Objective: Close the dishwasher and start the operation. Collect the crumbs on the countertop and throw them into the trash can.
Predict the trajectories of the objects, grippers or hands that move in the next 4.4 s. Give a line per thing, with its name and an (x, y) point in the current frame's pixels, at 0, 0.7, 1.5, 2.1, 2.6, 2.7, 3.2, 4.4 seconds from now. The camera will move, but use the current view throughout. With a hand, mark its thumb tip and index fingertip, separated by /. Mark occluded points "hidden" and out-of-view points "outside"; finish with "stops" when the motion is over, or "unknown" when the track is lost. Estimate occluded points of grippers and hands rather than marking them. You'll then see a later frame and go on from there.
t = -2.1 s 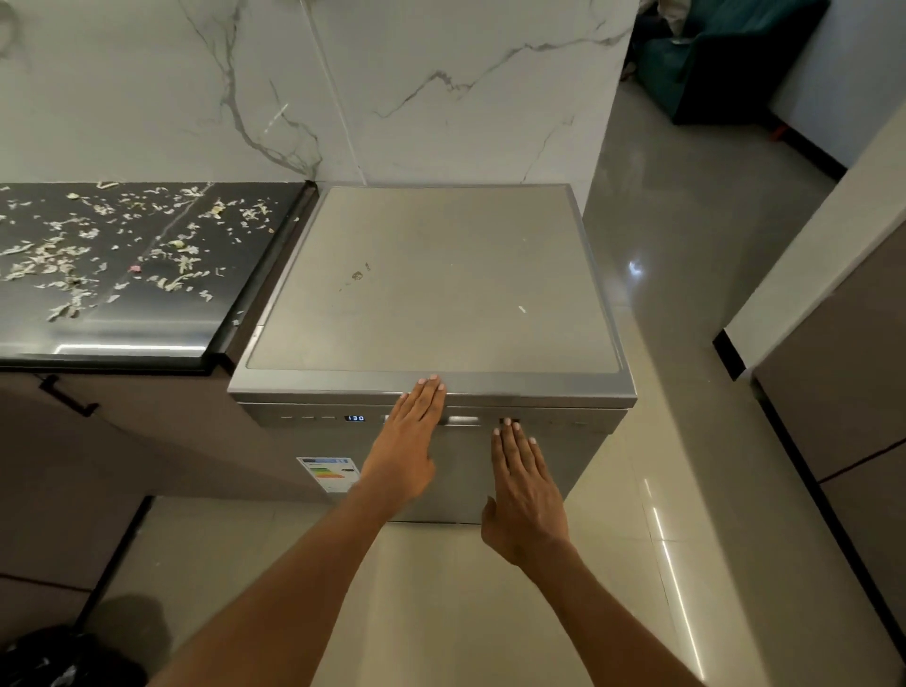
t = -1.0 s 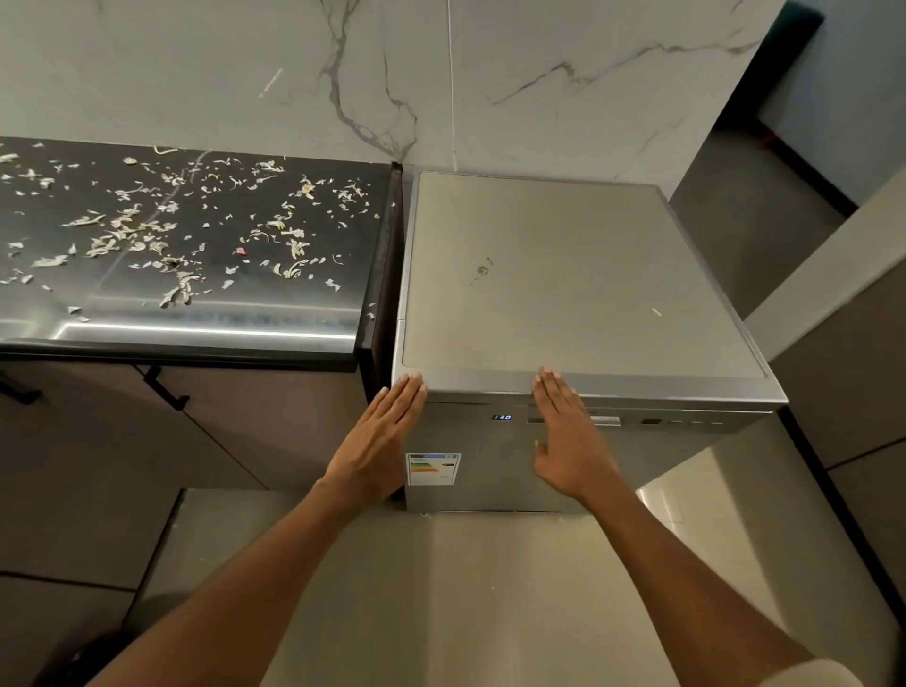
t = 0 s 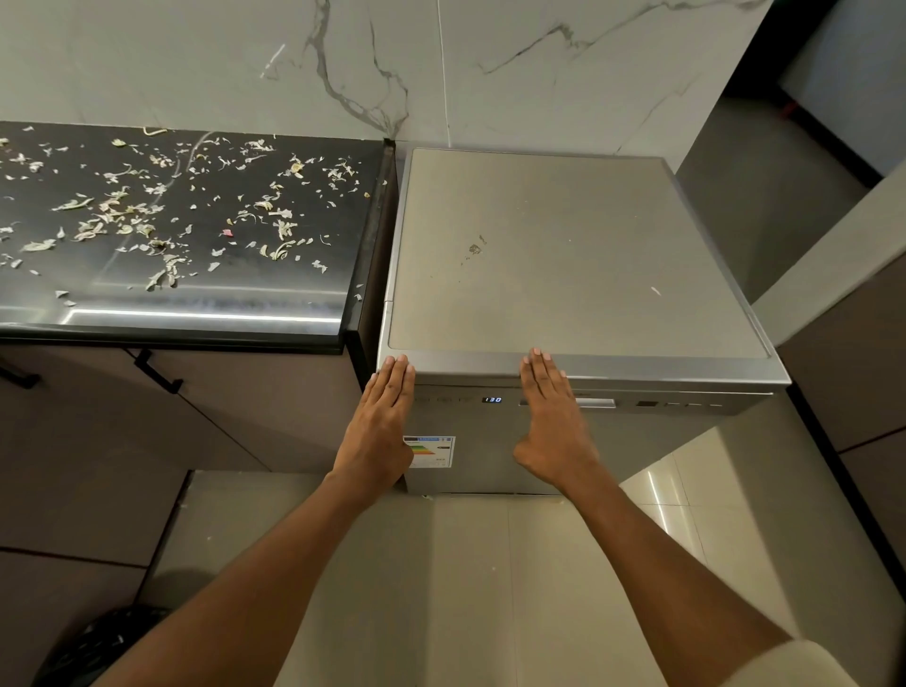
pale vegetable peel crumbs: (156, 217) (156, 217) (156, 217) (156, 217) (190, 245) (181, 244) (187, 258) (159, 257)
left hand: (397, 440)/(405, 364) (400, 433)/(407, 360) (215, 348)/(215, 282) (184, 305)/(173, 268) (198, 259)/(183, 241) (196, 252)/(180, 235) (186, 258)/(165, 225) outside
right hand: (525, 437)/(531, 355) (517, 434)/(530, 356) (293, 326)/(307, 274) (227, 293)/(260, 254) (230, 231)/(271, 208) (213, 225)/(240, 197) (230, 218)/(276, 201) (39, 274)/(38, 236)

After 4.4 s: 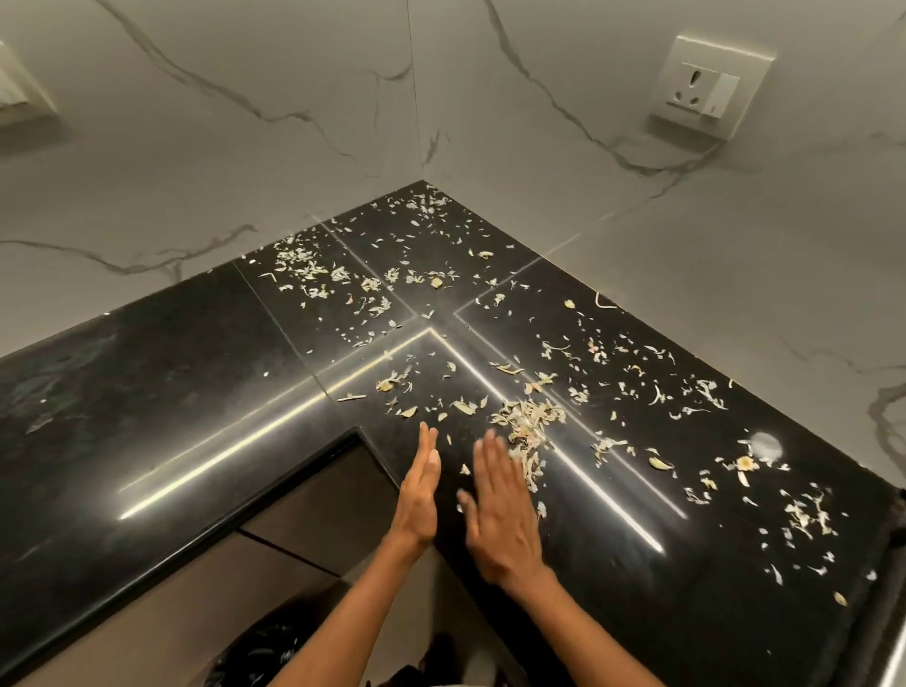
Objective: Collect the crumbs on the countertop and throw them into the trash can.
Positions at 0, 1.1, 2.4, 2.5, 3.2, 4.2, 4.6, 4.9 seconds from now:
left hand: (438, 454)/(424, 428) (476, 470)/(445, 436) (589, 494)/(549, 455) (587, 494)/(549, 456) (585, 492)/(548, 455) (580, 489)/(547, 453) (576, 488)/(547, 453) (549, 482)/(525, 454)
right hand: (455, 496)/(475, 448) (541, 480)/(558, 439) (705, 508)/(749, 489) (661, 495)/(698, 467) (710, 466)/(760, 456) (622, 438)/(638, 409) (682, 496)/(720, 478) (562, 445)/(604, 426)

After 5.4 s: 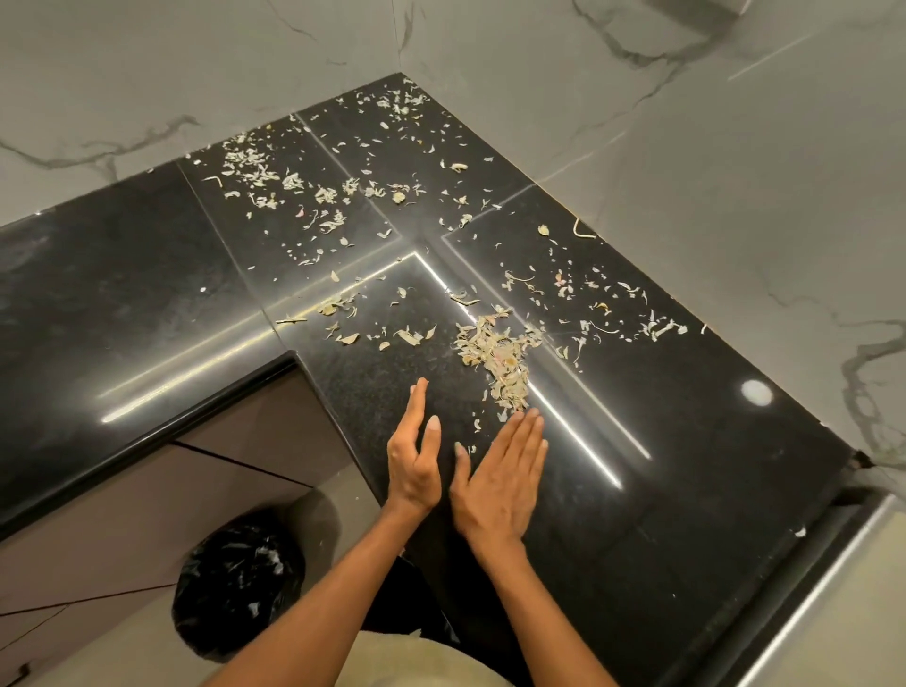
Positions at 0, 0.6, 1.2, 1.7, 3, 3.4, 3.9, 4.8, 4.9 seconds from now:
pale vegetable peel crumbs: (495, 354) (476, 321) (460, 311) (461, 311) (445, 286) (457, 281) (461, 285) (464, 281) (467, 281)
left hand: (433, 418)/(421, 385) (327, 368)/(315, 344) (263, 319)/(252, 295) (411, 306)/(395, 275) (395, 321)/(393, 296) (432, 322)/(407, 296) (454, 317)/(425, 290) stops
right hand: (465, 439)/(525, 414) (365, 386)/(390, 339) (343, 323)/(370, 287) (445, 343)/(480, 310) (402, 359)/(421, 321) (526, 336)/(555, 306) (592, 302)/(643, 296) (509, 313)/(545, 293) (475, 314)/(508, 288)

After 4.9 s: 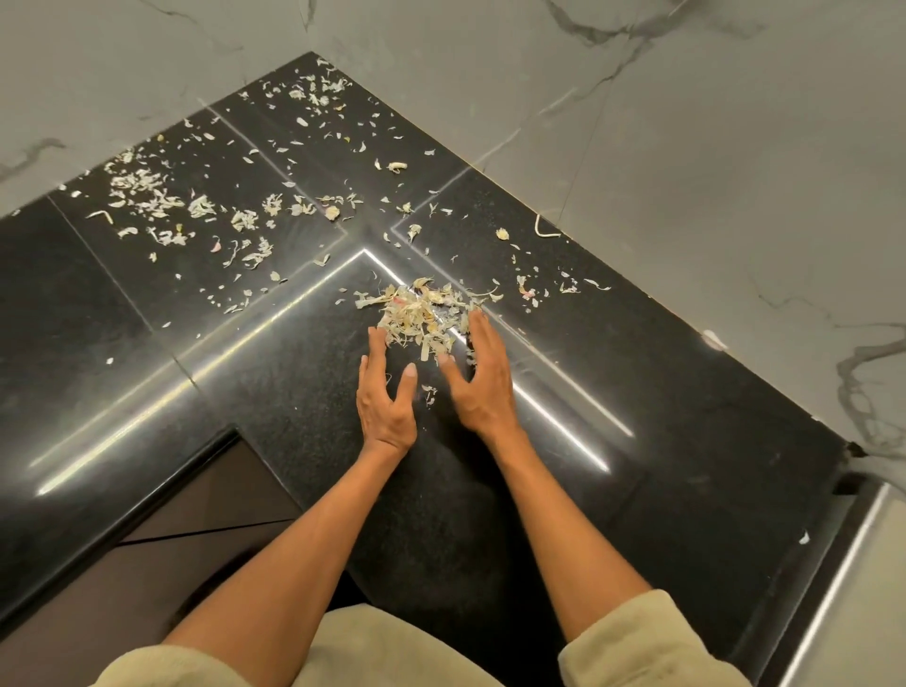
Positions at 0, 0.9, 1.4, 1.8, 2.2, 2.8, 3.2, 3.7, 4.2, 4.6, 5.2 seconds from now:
pale vegetable peel crumbs: (425, 314) (387, 292) (388, 292) (365, 283) (372, 283) (357, 281) (358, 277) (381, 285) (413, 301) (390, 292) (404, 295)
left hand: (410, 363)/(376, 329) (326, 345)/(325, 321) (294, 340)/(302, 310) (247, 335)/(264, 310) (163, 323)/(167, 295) (95, 330)/(89, 316) (185, 305)/(168, 280) (299, 308)/(288, 277) (325, 303)/(308, 273) stops
right hand: (440, 354)/(472, 314) (372, 322)/(417, 290) (344, 332)/(409, 317) (278, 364)/(301, 316) (279, 315)/(313, 274) (178, 318)/(195, 274) (257, 318)/(284, 275) (385, 315)/(413, 281) (564, 284)/(606, 277) (427, 309)/(450, 270) (459, 257)/(477, 230)

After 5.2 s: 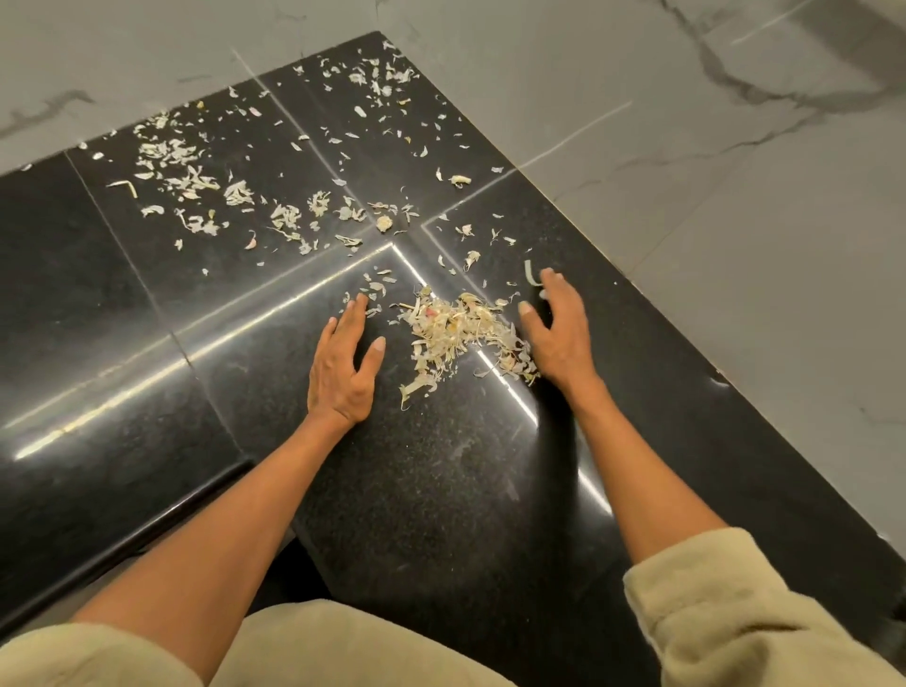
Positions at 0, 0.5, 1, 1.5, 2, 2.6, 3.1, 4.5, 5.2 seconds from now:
pale vegetable peel crumbs: (456, 333) (452, 337) (443, 336) (426, 313) (403, 325) (394, 312) (406, 315) (372, 317) (363, 313)
left hand: (379, 338)/(361, 298) (376, 339)/(361, 300) (375, 339)/(362, 301) (364, 340)/(370, 312) (348, 338)/(352, 307) (345, 336)/(350, 305) (349, 334)/(349, 301) (134, 282)/(139, 251) (86, 174)/(52, 143)
right hand: (525, 304)/(546, 274) (581, 292)/(613, 277) (467, 359)/(490, 325) (415, 324)/(455, 302) (405, 373)/(456, 350) (475, 320)/(521, 299) (460, 252)/(494, 226) (164, 303)/(176, 253) (211, 286)/(250, 238)

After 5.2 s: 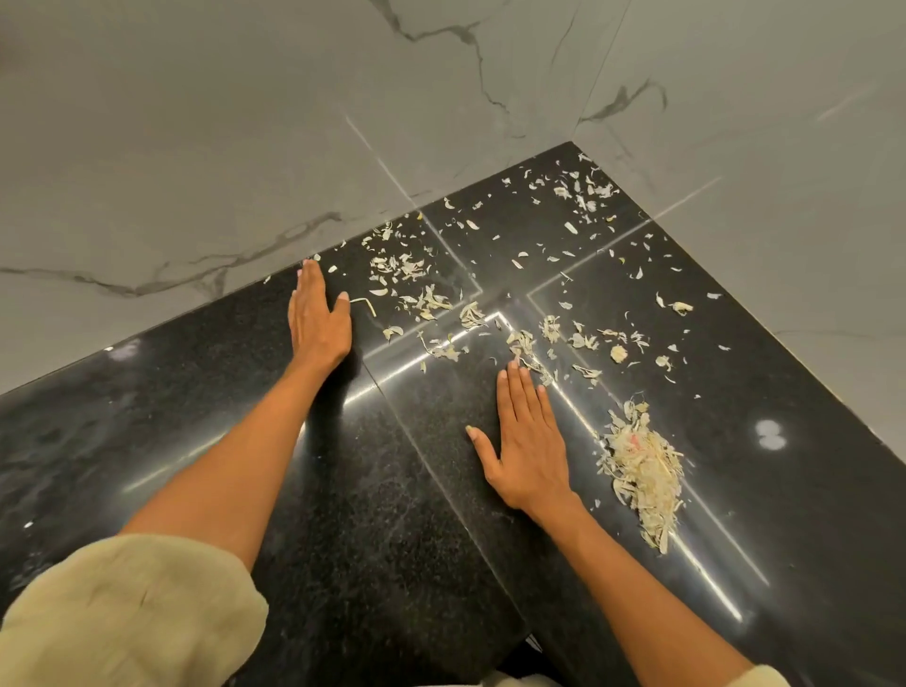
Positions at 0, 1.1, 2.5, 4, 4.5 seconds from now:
pale vegetable peel crumbs: (644, 469) (643, 466) (644, 468) (622, 467) (610, 464)
left hand: (339, 295)/(307, 262) (362, 274)/(358, 235) (466, 309)/(476, 279) (600, 386)/(589, 343) (564, 337)/(548, 300)
right hand: (475, 424)/(510, 373) (474, 423)/(510, 369) (476, 423)/(512, 369) (648, 372)/(684, 349) (716, 329)/(740, 314)

